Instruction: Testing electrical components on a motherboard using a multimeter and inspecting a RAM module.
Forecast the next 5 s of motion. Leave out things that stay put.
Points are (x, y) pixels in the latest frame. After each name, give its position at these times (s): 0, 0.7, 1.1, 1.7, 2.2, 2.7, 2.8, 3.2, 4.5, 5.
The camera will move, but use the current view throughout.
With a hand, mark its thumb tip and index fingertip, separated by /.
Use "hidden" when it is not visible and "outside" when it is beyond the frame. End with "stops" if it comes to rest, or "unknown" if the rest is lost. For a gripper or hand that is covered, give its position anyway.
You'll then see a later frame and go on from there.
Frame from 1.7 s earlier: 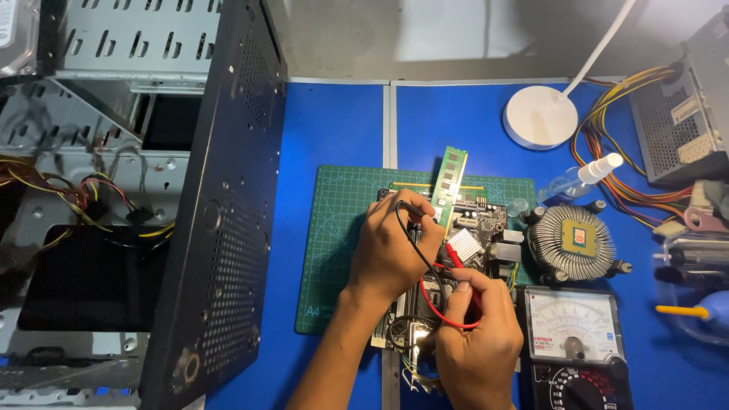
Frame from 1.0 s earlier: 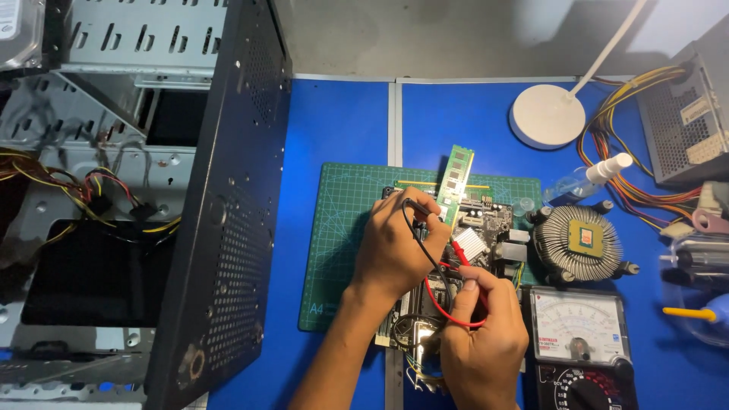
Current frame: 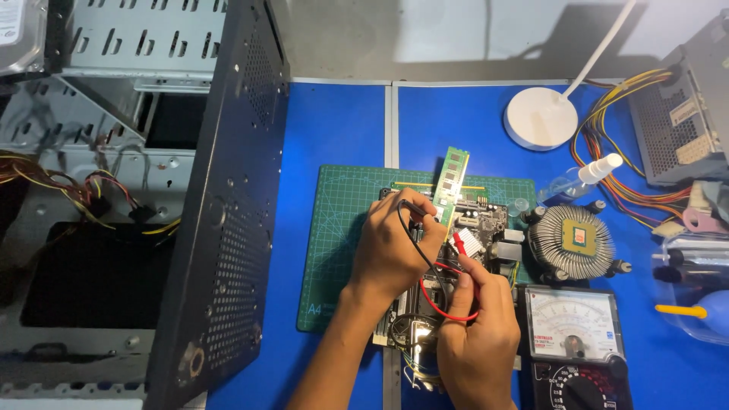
green RAM module: (450, 188) (448, 193) (447, 198) (447, 202) (444, 205) (445, 196) (446, 192) (446, 188) (436, 180) (442, 171)
red multimeter probe: (460, 246) (458, 243) (459, 242) (457, 239) (470, 237) (480, 267) (488, 251) (539, 235) hidden hidden
black multimeter probe: (416, 210) (414, 212) (415, 212) (415, 213) (428, 229) (432, 234) (433, 236) (436, 239) (514, 223) (514, 223)
left hand: (427, 219)/(427, 219) (430, 222)/(428, 226) (430, 225)/(427, 230) (431, 230)/(425, 236) (443, 217)/(450, 208) (475, 251)/(495, 211) (474, 242)/(497, 210) (459, 219)/(437, 193) (414, 199)/(416, 195) (404, 192)/(405, 186)
right hand: (468, 281)/(462, 259) (460, 280)/(462, 253) (459, 281)/(459, 252) (458, 280)/(459, 249) (470, 294)/(469, 249) (476, 275)/(480, 248) (490, 278)/(496, 252) (548, 273)/(556, 250) (472, 235)/(475, 216) (481, 206)/(504, 188)

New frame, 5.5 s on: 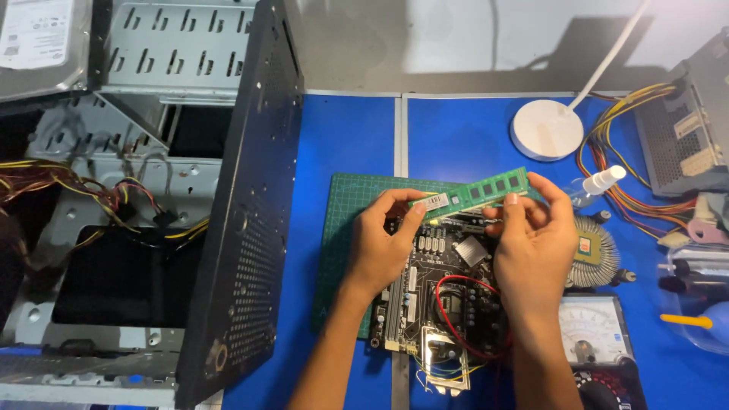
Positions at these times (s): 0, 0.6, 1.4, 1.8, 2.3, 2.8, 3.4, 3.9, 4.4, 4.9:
green RAM module: (469, 195) (467, 196) (428, 223) (443, 236) (414, 242) (404, 276) (395, 281) (395, 285) (396, 286) (412, 279)
left hand: (424, 206)/(425, 201) (429, 209)/(411, 184) (452, 270)/(383, 157) (440, 272)/(427, 163) (412, 227)/(424, 190) (413, 221)/(419, 206) (411, 229)/(414, 228) (404, 228)/(411, 229) (404, 230)/(414, 223) (405, 216)/(409, 208)
right hand: (514, 200)/(530, 178) (511, 206)/(519, 199) (449, 221)/(435, 233) (437, 213)/(432, 231) (420, 219)/(416, 225) (405, 249)/(407, 263) (402, 260)/(402, 276) (406, 253)/(405, 261) (398, 257)/(403, 261) (412, 251)/(421, 264)

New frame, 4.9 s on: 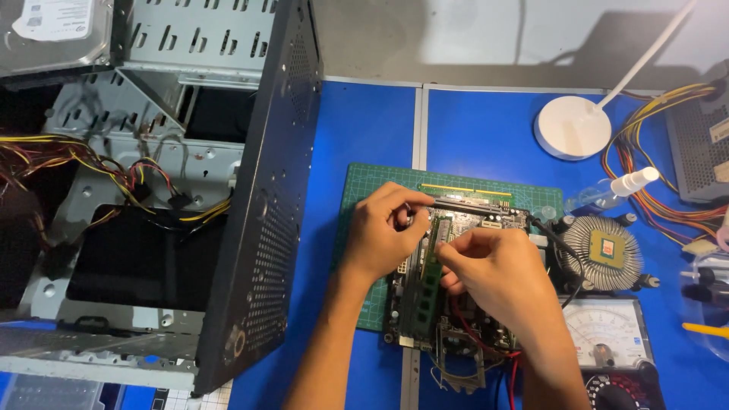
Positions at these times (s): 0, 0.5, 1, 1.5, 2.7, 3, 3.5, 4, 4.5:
green RAM module: (429, 277) (429, 280) (430, 281) (432, 272) (440, 269) (439, 271) (426, 278) (417, 281) (413, 283)
left hand: (425, 212)/(429, 204) (423, 214)/(418, 219) (425, 209)/(419, 213) (433, 217)/(431, 210) (435, 215)/(431, 219) (433, 216)/(430, 222) (415, 207)/(427, 217) (408, 213)/(427, 217) (412, 212)/(427, 217)
right hand: (431, 249)/(439, 263) (429, 259)/(439, 273) (432, 257)/(438, 269) (438, 248)/(444, 254) (407, 330)/(441, 281) (433, 246)/(464, 285) (431, 242)/(453, 278) (417, 249)/(451, 282) (412, 250)/(442, 284)

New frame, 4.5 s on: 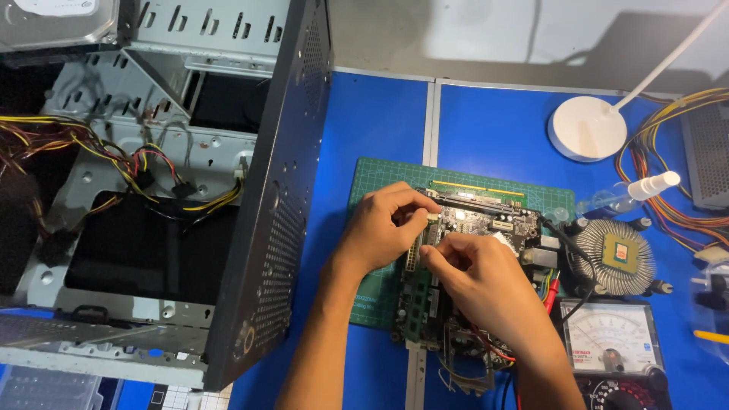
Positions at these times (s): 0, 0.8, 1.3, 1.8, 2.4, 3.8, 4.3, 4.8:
left hand: (422, 210)/(437, 216) (425, 211)/(437, 215) (425, 211)/(435, 216) (425, 213)/(435, 216) (428, 214)/(436, 216) (432, 215)/(440, 216) (432, 230)/(436, 217) (430, 227)/(433, 221)
right hand: (421, 249)/(451, 284) (425, 251)/(456, 287) (427, 250)/(461, 286) (425, 253)/(460, 287) (418, 253)/(442, 287) (412, 268)/(439, 285) stops

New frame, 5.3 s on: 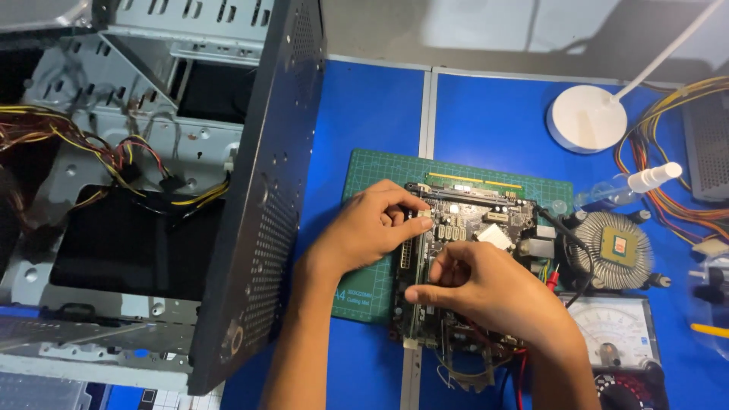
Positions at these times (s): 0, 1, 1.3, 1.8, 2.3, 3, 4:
left hand: (430, 221)/(428, 215) (432, 241)/(429, 216) (428, 216)/(429, 217) (430, 216)/(431, 215) (426, 199)/(420, 186) (426, 186)/(423, 180) (434, 183)/(428, 187)
right hand: (402, 293)/(439, 291) (399, 287)/(449, 300) (415, 241)/(449, 278) (411, 241)/(452, 271) (438, 227)/(452, 245) (480, 214)/(517, 200) (480, 183)/(529, 196)

